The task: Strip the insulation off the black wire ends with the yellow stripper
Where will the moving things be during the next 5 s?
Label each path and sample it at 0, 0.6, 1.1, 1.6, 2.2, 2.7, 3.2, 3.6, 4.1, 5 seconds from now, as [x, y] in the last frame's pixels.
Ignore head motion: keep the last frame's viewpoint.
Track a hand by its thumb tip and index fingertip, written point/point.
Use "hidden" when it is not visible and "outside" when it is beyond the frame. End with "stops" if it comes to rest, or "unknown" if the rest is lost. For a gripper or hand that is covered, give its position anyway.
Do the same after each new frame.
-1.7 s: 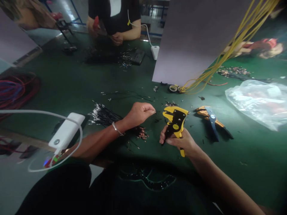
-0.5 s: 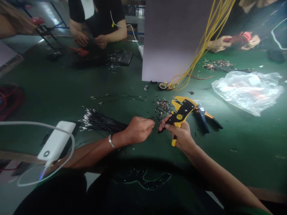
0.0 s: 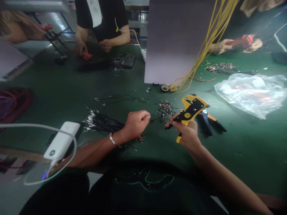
yellow and black wire stripper: [188, 113] [166, 122] [165, 121] [164, 123] [163, 124] [159, 126] [158, 126] [159, 124] [165, 120] [167, 117]
thin black wire: [151, 116] [150, 112] [156, 122] [157, 124] [156, 124] [152, 124] [151, 124] [152, 123] [155, 121] [153, 116]
left hand: [149, 116]/[150, 120] [149, 112]/[150, 116] [153, 121]/[156, 124] [155, 124]/[157, 129] [154, 125]/[156, 130] [155, 126]/[155, 131] [155, 126]/[156, 132] [155, 125]/[153, 132] [156, 124]/[159, 123] [151, 116]/[151, 123]
right hand: [172, 122]/[175, 120] [156, 132]/[158, 128] [156, 134]/[157, 130] [157, 138]/[161, 135] [156, 133]/[159, 134] [160, 134]/[160, 131] [159, 134]/[160, 131] [160, 132]/[162, 133] [159, 128]/[162, 131] [159, 127]/[161, 128]

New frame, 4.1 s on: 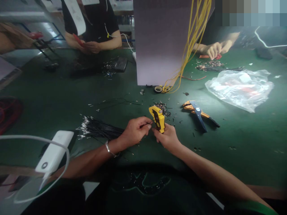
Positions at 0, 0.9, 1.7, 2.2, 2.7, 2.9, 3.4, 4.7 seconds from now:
yellow and black wire stripper: [159, 121] [161, 118] [162, 131] [159, 137] stops
thin black wire: [149, 124] [147, 118] [140, 122] [140, 127] stops
left hand: [150, 126]/[153, 125] [146, 119]/[146, 126] [138, 122]/[139, 124] [138, 128]/[140, 130] [137, 130]/[140, 132] [137, 130]/[140, 132] [138, 131]/[140, 133] [139, 129]/[139, 131]
right hand: [154, 130]/[157, 133] [154, 129]/[156, 130] [161, 152]/[153, 146] [157, 158]/[151, 153] [156, 157]/[152, 153] [156, 158]/[152, 153] [154, 157]/[154, 154] [155, 154]/[154, 151]

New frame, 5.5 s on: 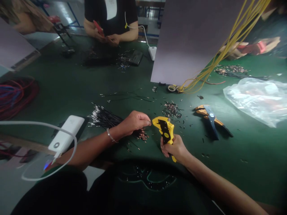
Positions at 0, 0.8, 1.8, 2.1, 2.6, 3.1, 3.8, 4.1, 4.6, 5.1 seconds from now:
yellow and black wire stripper: [166, 133] [181, 123] [171, 128] [170, 130] [168, 132] [167, 135] [168, 136] [167, 136] [173, 134] [176, 128]
right hand: [165, 150]/[164, 147] [168, 139]/[167, 132] [162, 144]/[159, 134] [162, 149]/[158, 134] [162, 150]/[157, 140] [160, 151]/[158, 146] [162, 153]/[162, 150] [163, 152]/[162, 150] [164, 151]/[162, 144] [166, 146]/[164, 138]

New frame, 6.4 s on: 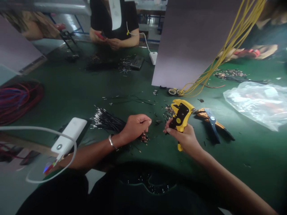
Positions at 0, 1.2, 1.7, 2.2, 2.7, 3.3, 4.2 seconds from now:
yellow and black wire stripper: [179, 119] [166, 123] [166, 125] [165, 124] [166, 121] [167, 118] [163, 137]
thin black wire: [151, 122] [158, 123] [159, 125] [158, 124] [157, 123] [153, 118] [148, 126]
left hand: [149, 122]/[150, 125] [158, 125]/[160, 129] [158, 127]/[160, 132] [157, 127]/[159, 132] [156, 125]/[159, 126] [153, 119]/[154, 122] [147, 128]/[150, 130]
right hand: [166, 129]/[169, 125] [160, 137]/[160, 134] [160, 137]/[158, 135] [158, 133]/[158, 135] [158, 130]/[158, 131] [159, 127]/[160, 126] [161, 156]/[156, 149]

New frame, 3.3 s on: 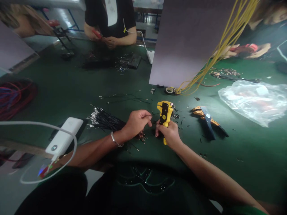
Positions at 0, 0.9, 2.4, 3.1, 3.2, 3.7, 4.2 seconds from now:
yellow and black wire stripper: [165, 116] [161, 135] [164, 134] [164, 136] [164, 136] [164, 138] [167, 137]
thin black wire: [151, 116] [146, 124] [147, 126] [147, 127] stops
left hand: [151, 117]/[152, 120] [146, 126]/[148, 128] [146, 126]/[146, 130] stops
right hand: [157, 125]/[159, 124] [159, 154]/[154, 147] [161, 154]/[157, 149] [160, 155]/[158, 151] [160, 155]/[158, 151] [157, 154]/[159, 151] [158, 151]/[159, 149]

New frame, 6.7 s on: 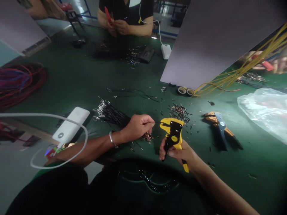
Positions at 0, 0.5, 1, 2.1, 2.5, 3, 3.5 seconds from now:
right hand: [169, 155]/[163, 147] [165, 156]/[161, 150] [162, 154]/[163, 152] [168, 155]/[166, 150] [170, 157]/[164, 147] [168, 159]/[162, 149] [166, 157]/[163, 150]

